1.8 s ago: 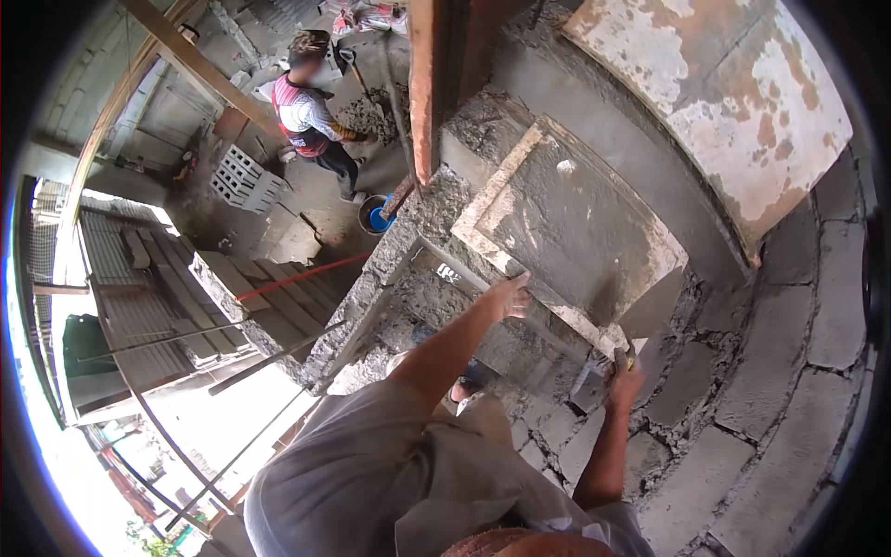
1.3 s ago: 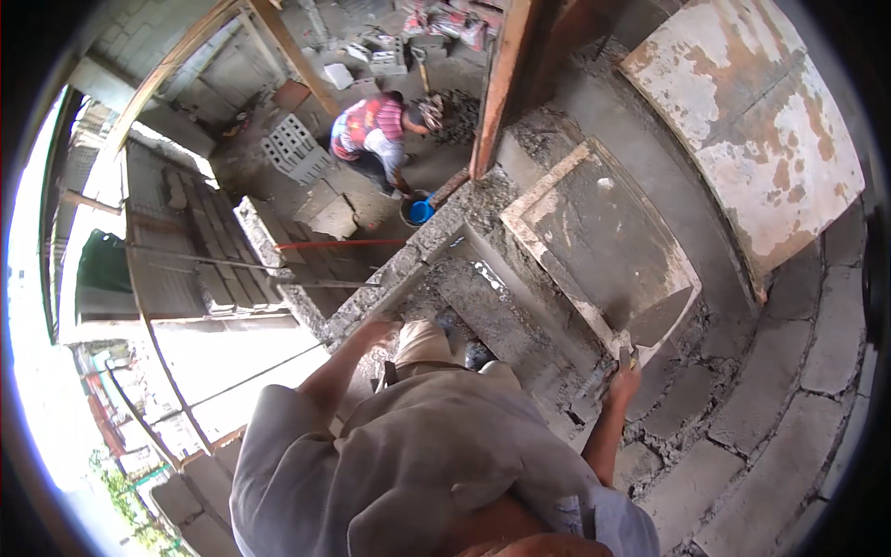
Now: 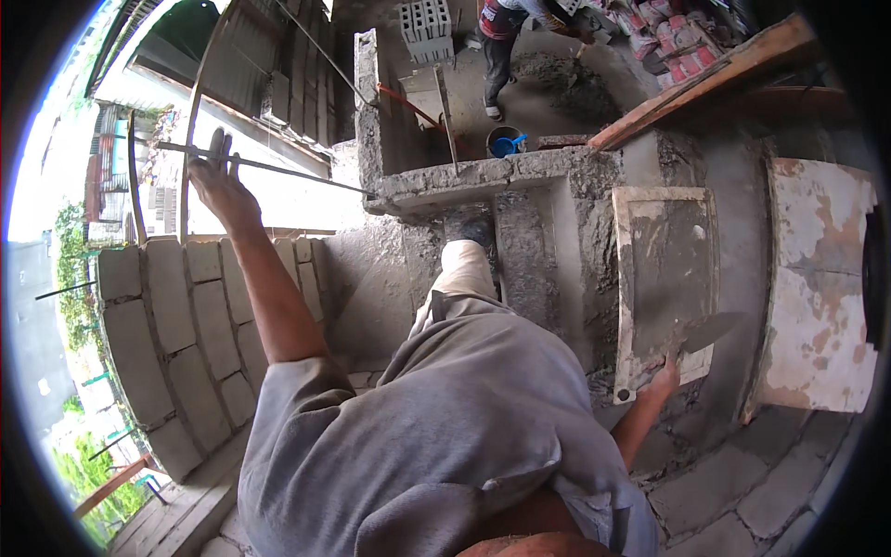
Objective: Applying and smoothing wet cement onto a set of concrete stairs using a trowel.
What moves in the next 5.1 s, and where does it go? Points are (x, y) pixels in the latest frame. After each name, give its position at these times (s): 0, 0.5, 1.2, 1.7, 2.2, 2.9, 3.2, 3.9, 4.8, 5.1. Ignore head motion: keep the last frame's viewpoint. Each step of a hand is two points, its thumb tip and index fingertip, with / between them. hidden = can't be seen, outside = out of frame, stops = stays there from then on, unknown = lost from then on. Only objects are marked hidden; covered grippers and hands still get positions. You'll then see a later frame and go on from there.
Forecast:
metal trowel with yellow handle: (699, 337) (685, 356) (682, 363) (682, 357) (672, 346) (671, 357) (669, 358) (663, 351) (669, 328) (669, 338)
left hand: (193, 158)/(202, 139) (192, 140)/(221, 128) (210, 122)/(216, 126) (217, 123)/(221, 130) (210, 135)/(216, 140) (210, 128)/(213, 136) (212, 124)/(212, 130) (211, 126)/(207, 134) (586, 458)/(697, 395) (669, 488)/(692, 458)
right hand: (675, 346)/(668, 355) (667, 359)/(659, 370) (656, 369)/(648, 381) (653, 365)/(649, 375) (649, 355)/(645, 363) (650, 366)/(648, 366) (646, 367)/(643, 367) (643, 361)/(639, 363) (644, 355)/(646, 353) (637, 381)/(641, 382)

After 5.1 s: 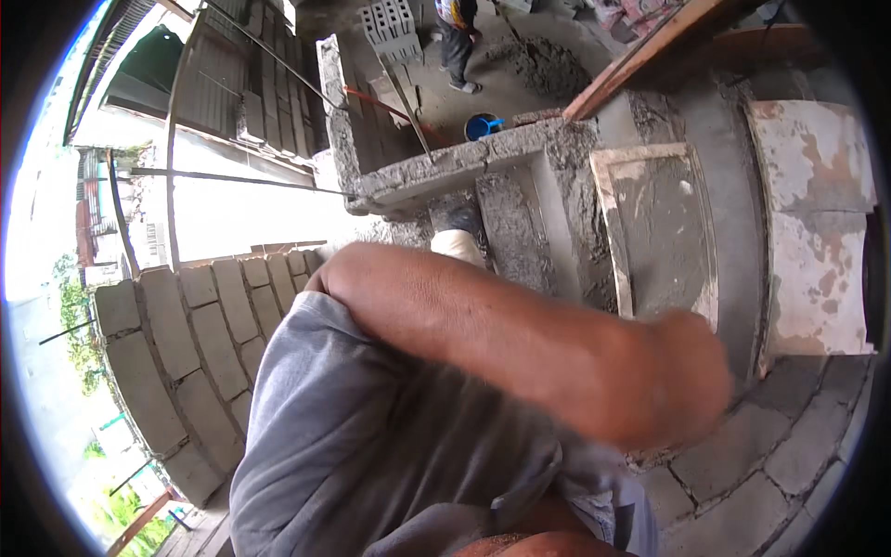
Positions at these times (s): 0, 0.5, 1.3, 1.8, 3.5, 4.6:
metal trowel with yellow handle: (665, 289) (667, 306) (668, 320) (661, 326) (659, 309) (657, 308)
left hand: (685, 441)/(706, 402) (346, 296)/(345, 304) (149, 163)/(154, 142) (145, 158)/(168, 149) (157, 151)/(167, 154) (160, 158)/(154, 157)
right hand: (642, 340)/(646, 340) (653, 322)/(649, 329) (651, 329)/(647, 333) (642, 338)/(636, 341) (640, 326)/(636, 334) (638, 325)/(634, 331)

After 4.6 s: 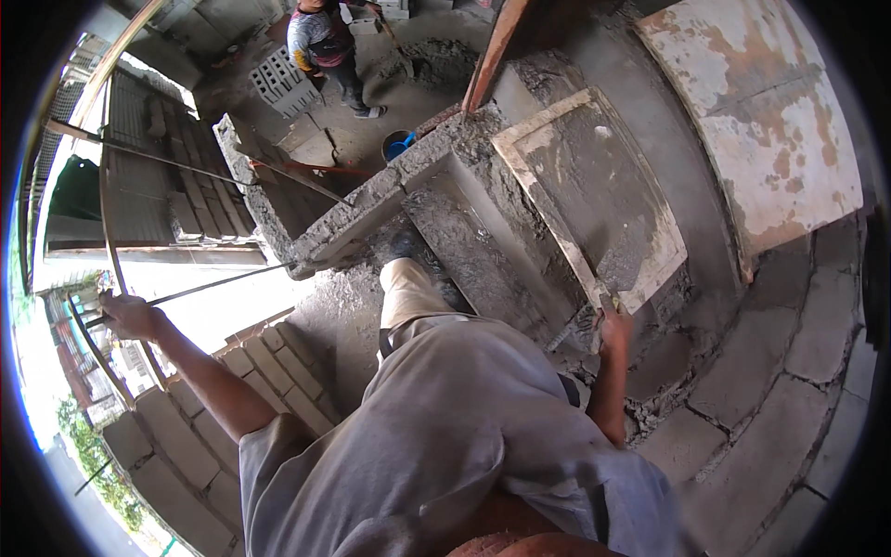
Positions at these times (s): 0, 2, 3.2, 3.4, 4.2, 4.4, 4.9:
metal trowel with yellow handle: (620, 270) (640, 216) (625, 243) stops
right hand: (605, 294)/(603, 300) (630, 243)/(641, 239) (606, 270)/(605, 279) stops

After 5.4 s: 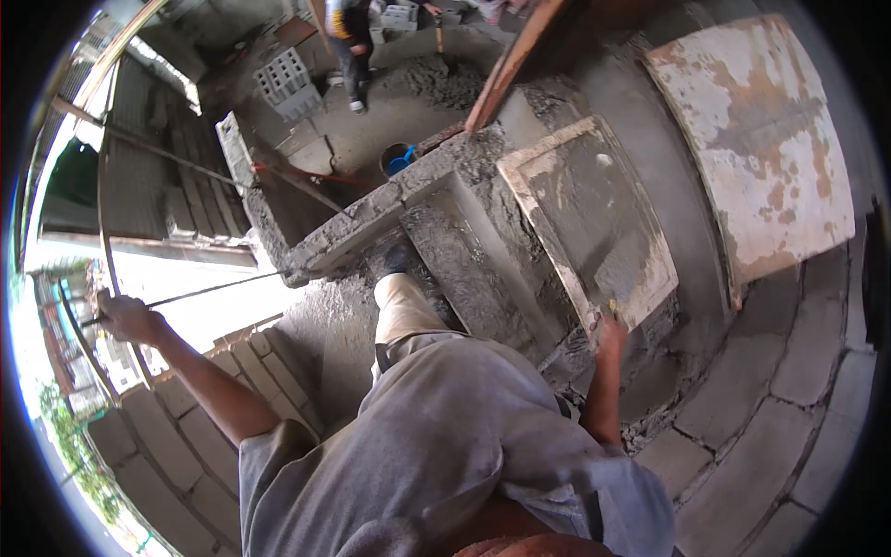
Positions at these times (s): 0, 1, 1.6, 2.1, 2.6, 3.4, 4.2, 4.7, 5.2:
metal trowel with yellow handle: (621, 273) (615, 276) (617, 273) (593, 213) (567, 208) (486, 333) (456, 340) (455, 342) (435, 337)
left hand: (109, 290)/(106, 289) (105, 291)/(110, 296) (101, 296)/(112, 295) (112, 313)/(117, 311) (110, 301)/(121, 316) (347, 317)/(341, 305) (359, 320)/(352, 317) (353, 330)/(345, 330) (354, 326)/(347, 327)
right hand: (603, 302)/(601, 309) (605, 307)/(603, 307) (611, 303)/(609, 306) (579, 239)/(580, 242) (556, 223)/(558, 228) (500, 356)/(504, 353) (456, 356)/(459, 357) (459, 358)/(461, 358) (449, 351)/(448, 351)

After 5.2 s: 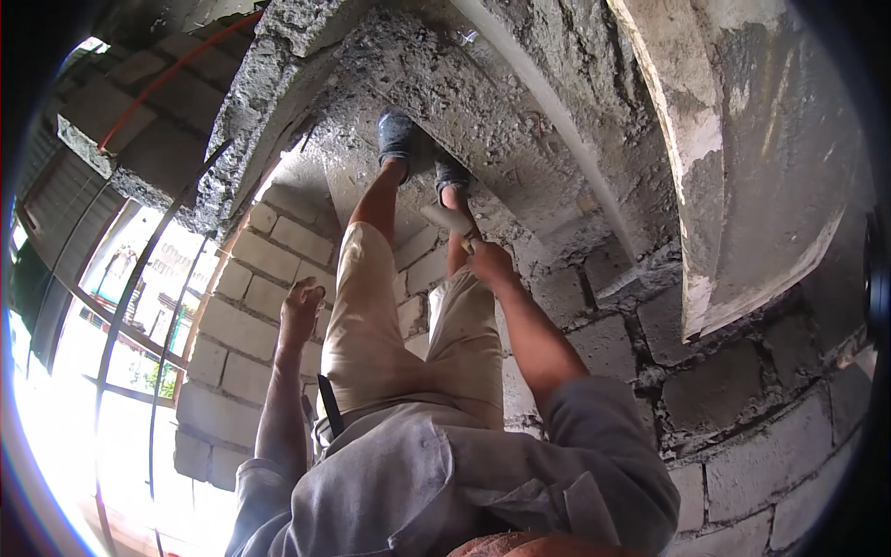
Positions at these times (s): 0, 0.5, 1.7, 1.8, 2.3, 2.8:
metal trowel with yellow handle: (452, 224) (459, 214) (851, 343) (861, 323) (839, 232) (842, 195)
left hand: (319, 288)/(313, 278) (320, 284)/(314, 275) (268, 305)/(263, 297) (229, 327)/(222, 322) (146, 531)/(129, 500) (126, 501)/(121, 487)
right hand: (474, 251)/(475, 242) (476, 237)/(479, 233) (830, 361)/(837, 346) (843, 348)/(853, 334) (867, 252)/(868, 241) unknown

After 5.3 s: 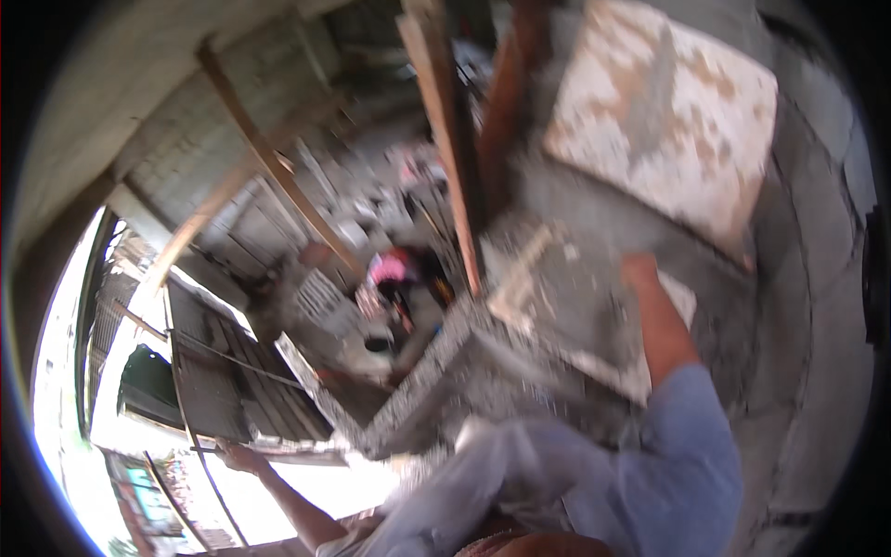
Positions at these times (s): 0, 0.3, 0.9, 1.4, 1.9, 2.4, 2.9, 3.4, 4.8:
metal trowel with yellow handle: (617, 283) (625, 288) (620, 284) (617, 282) (614, 282) (617, 287) (639, 299) (628, 289) (640, 288)
left hand: (220, 433)/(215, 430) (214, 442)/(208, 440) (222, 440)/(220, 439) (215, 442)/(212, 440) (209, 443)/(210, 446) (214, 441)/(211, 440) (228, 444)/(220, 442) (216, 450)/(210, 448) (218, 435)/(220, 435)
right hand: (628, 268)/(630, 263) (631, 274)/(631, 270) (629, 268)/(630, 263) (628, 269)/(629, 266) (634, 269)/(633, 266) (631, 271)/(631, 269) (640, 265)/(642, 256) (633, 267)/(637, 255) (654, 268)/(654, 262)

